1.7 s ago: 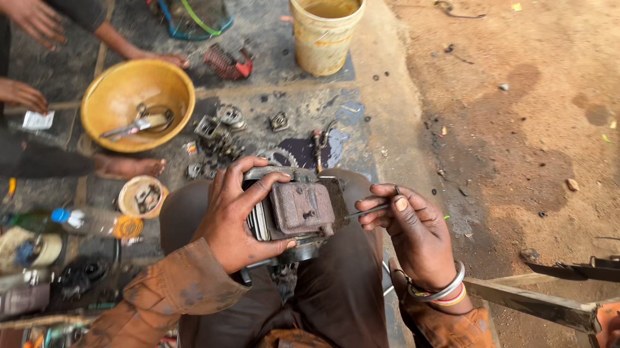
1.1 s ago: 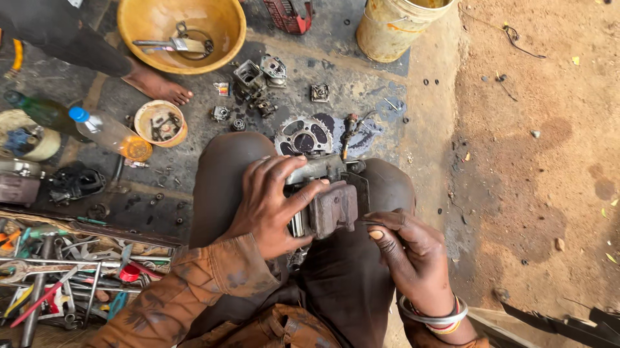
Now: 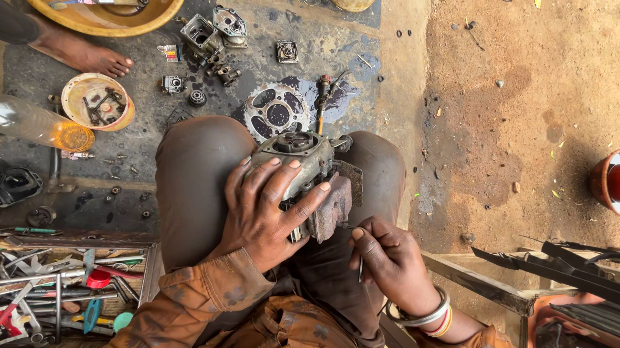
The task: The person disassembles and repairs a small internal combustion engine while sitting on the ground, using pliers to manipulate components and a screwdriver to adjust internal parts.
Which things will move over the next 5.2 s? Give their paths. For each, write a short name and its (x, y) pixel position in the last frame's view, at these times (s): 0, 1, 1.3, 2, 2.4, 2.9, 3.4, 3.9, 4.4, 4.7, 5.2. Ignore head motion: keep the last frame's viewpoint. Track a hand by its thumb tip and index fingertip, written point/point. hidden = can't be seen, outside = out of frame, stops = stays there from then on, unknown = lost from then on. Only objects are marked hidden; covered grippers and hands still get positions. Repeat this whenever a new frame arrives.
small engine with rusty muffler: (305, 184) (303, 180) (304, 181) (304, 180) (301, 180) (305, 180) (298, 178) (292, 172) (306, 183) stops
metal hex key: (362, 253) (380, 223) (370, 225) (368, 231) (367, 225) (370, 207) (359, 207) (353, 209) (388, 216) (383, 206) (366, 206)
left hand: (316, 223)/(327, 186) (320, 220)/(323, 185) (318, 224)/(324, 187) (317, 224)/(326, 187) (317, 219)/(324, 185) (323, 237)/(322, 183) (337, 245)/(330, 192) (330, 250)/(333, 184) (329, 249)/(329, 185) (317, 239)/(328, 192) (320, 239)/(328, 193)
right hand: (358, 232)/(354, 246) (409, 218)/(394, 214) (399, 225)/(389, 215) (382, 243)/(379, 241) (401, 230)/(383, 215) (379, 211)/(373, 230) (370, 203)/(376, 233) (353, 219)/(367, 218) (381, 216)/(387, 209) (372, 223)/(377, 214) (364, 212)/(369, 208)

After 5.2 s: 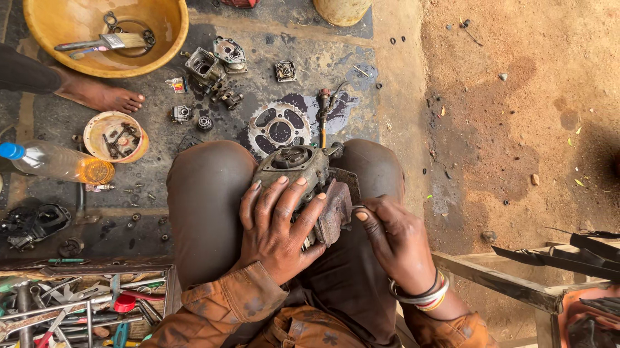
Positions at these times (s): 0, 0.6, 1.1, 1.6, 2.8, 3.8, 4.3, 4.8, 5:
small engine with rusty muffler: (304, 191) (302, 191) (300, 188) (299, 188) (269, 136) (272, 122) stops
metal hex key: (360, 208) (360, 241) (350, 207) (368, 196) hidden hidden hidden hidden hidden
left hand: (322, 244)/(324, 199) (324, 243)/(327, 198) (324, 238)/(325, 193) (319, 240)/(319, 192) (279, 159)/(278, 117) (298, 145)/(311, 123) (300, 128)/(313, 128) (301, 139)/(311, 130) (301, 141)/(310, 132)
right hand: (360, 214)/(364, 210) (348, 213)/(352, 229) (356, 212)/(355, 215) (372, 198)/(371, 192) (289, 230)/(283, 212) (322, 195)/(323, 168) (320, 185)/(329, 163) (318, 182)/(326, 162) (317, 184)/(322, 173)

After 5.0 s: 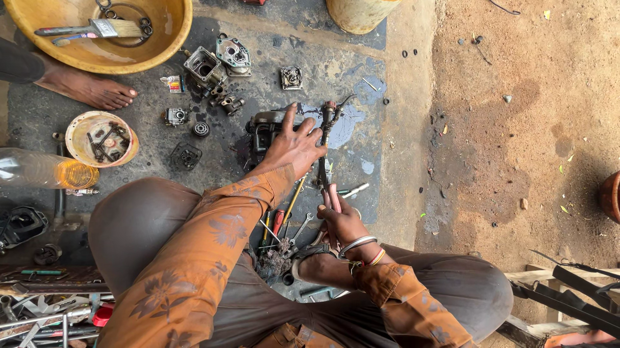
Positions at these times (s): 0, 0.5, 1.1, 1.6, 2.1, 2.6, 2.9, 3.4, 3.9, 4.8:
small engine with rusty muffler: (275, 141) (281, 136) (276, 137) (274, 142) (274, 142) (275, 144) (294, 144) (301, 143) stops
pliers with pink handles: (329, 193) (320, 198) (315, 198) (310, 203) (291, 203) (316, 210) (325, 210) (319, 209) (292, 208) (298, 208)
left hand: (306, 163)/(318, 153) (318, 163)/(318, 166) (316, 152)/(314, 143) (309, 149)/(309, 142) (310, 154)/(309, 150) (310, 156)/(323, 140) (300, 150)/(326, 136) (293, 172)/(328, 136) stops
right hand: (320, 208)/(325, 194) (310, 213)/(311, 198) (309, 212)/(303, 215) (303, 224)/(310, 202) (278, 216)/(276, 209) (320, 198)/(308, 220) (335, 201)/(317, 216) (318, 208)/(314, 233) (282, 216)/(274, 226) (287, 221)/(294, 222)

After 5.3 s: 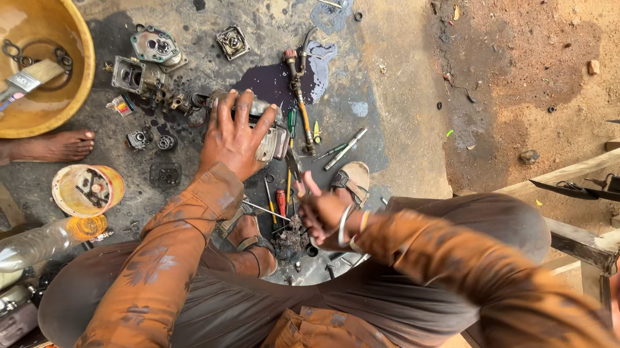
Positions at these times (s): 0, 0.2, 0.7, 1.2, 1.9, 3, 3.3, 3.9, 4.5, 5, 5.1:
pliers with pink handles: (304, 184) (281, 183) (313, 176) (281, 178) (277, 184) (291, 183) (313, 174) (291, 184) (294, 187) (313, 184) (312, 179)
left hand: (258, 158)/(272, 107) (257, 158)/(273, 106) (262, 156)/(276, 102) (253, 145)/(271, 99) (255, 163)/(272, 111) (263, 158)/(274, 102) (257, 147)/(274, 103) (267, 164)/(269, 98) (266, 168)/(274, 109) (269, 174)/(276, 118) (271, 168)/(279, 110)
right hand: (306, 181)/(306, 215) (267, 196)/(266, 206) (306, 174)/(319, 203) (266, 190)/(264, 201) (265, 191)/(260, 201) (281, 197)/(283, 196) (307, 170)/(319, 200) (286, 189)/(285, 193) (292, 190)/(289, 215) (313, 181)/(318, 203) (308, 179)/(319, 205)

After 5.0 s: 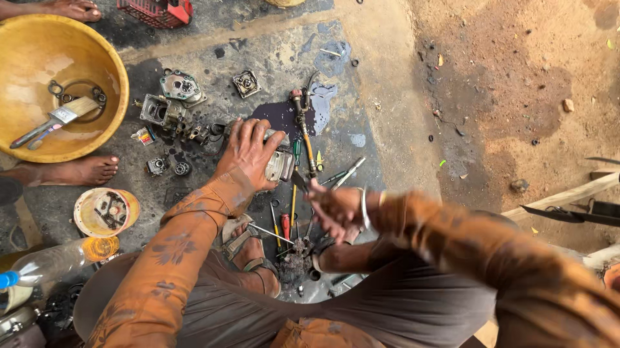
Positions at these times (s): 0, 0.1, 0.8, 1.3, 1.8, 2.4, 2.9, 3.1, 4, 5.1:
pliers with pink handles: (314, 195) (313, 189) (286, 203) (284, 202) (299, 193) (313, 189) (277, 204) (298, 200) (298, 207) (311, 197)
left hand: (273, 186)/(279, 135) (275, 180)/(281, 127) (264, 181)/(273, 132) (265, 181)/(269, 129) (268, 174)/(274, 125) (272, 182)/(279, 130) stops
right hand: (314, 193)/(319, 213) (309, 190)/(320, 214) (277, 216)/(280, 232) (274, 212)/(271, 223) (306, 193)/(293, 207) (314, 191)/(320, 212) (264, 211)/(261, 219) (302, 203)/(300, 227) (298, 211)/(300, 215) (309, 192)/(317, 218)

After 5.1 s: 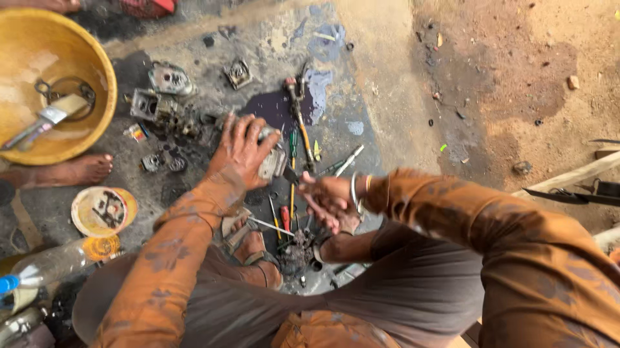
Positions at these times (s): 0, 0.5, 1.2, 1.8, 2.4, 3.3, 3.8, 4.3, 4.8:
small engine with rusty muffler: (252, 149) (254, 149) (250, 152) (253, 152) (253, 142) (250, 110) (255, 110) (260, 111) (256, 130)
pliers with pink handles: (307, 191) (277, 201) (279, 204) (309, 192) (286, 188) (310, 139) (307, 130) (310, 142) (318, 187)
left hand: (265, 179)/(275, 130) (266, 185)/(278, 140) (262, 181)/(272, 134) (266, 187)/(272, 135) (256, 169)/(270, 116) (258, 118)/(240, 54) unknown
right hand: (305, 187)/(313, 213) (265, 207)/(268, 198) (265, 210)/(264, 220) (309, 190)/(309, 203) (274, 204)/(282, 190) (305, 146)/(311, 167) (309, 117)/(307, 140) (316, 147)/(314, 164) (314, 187)/(309, 199)

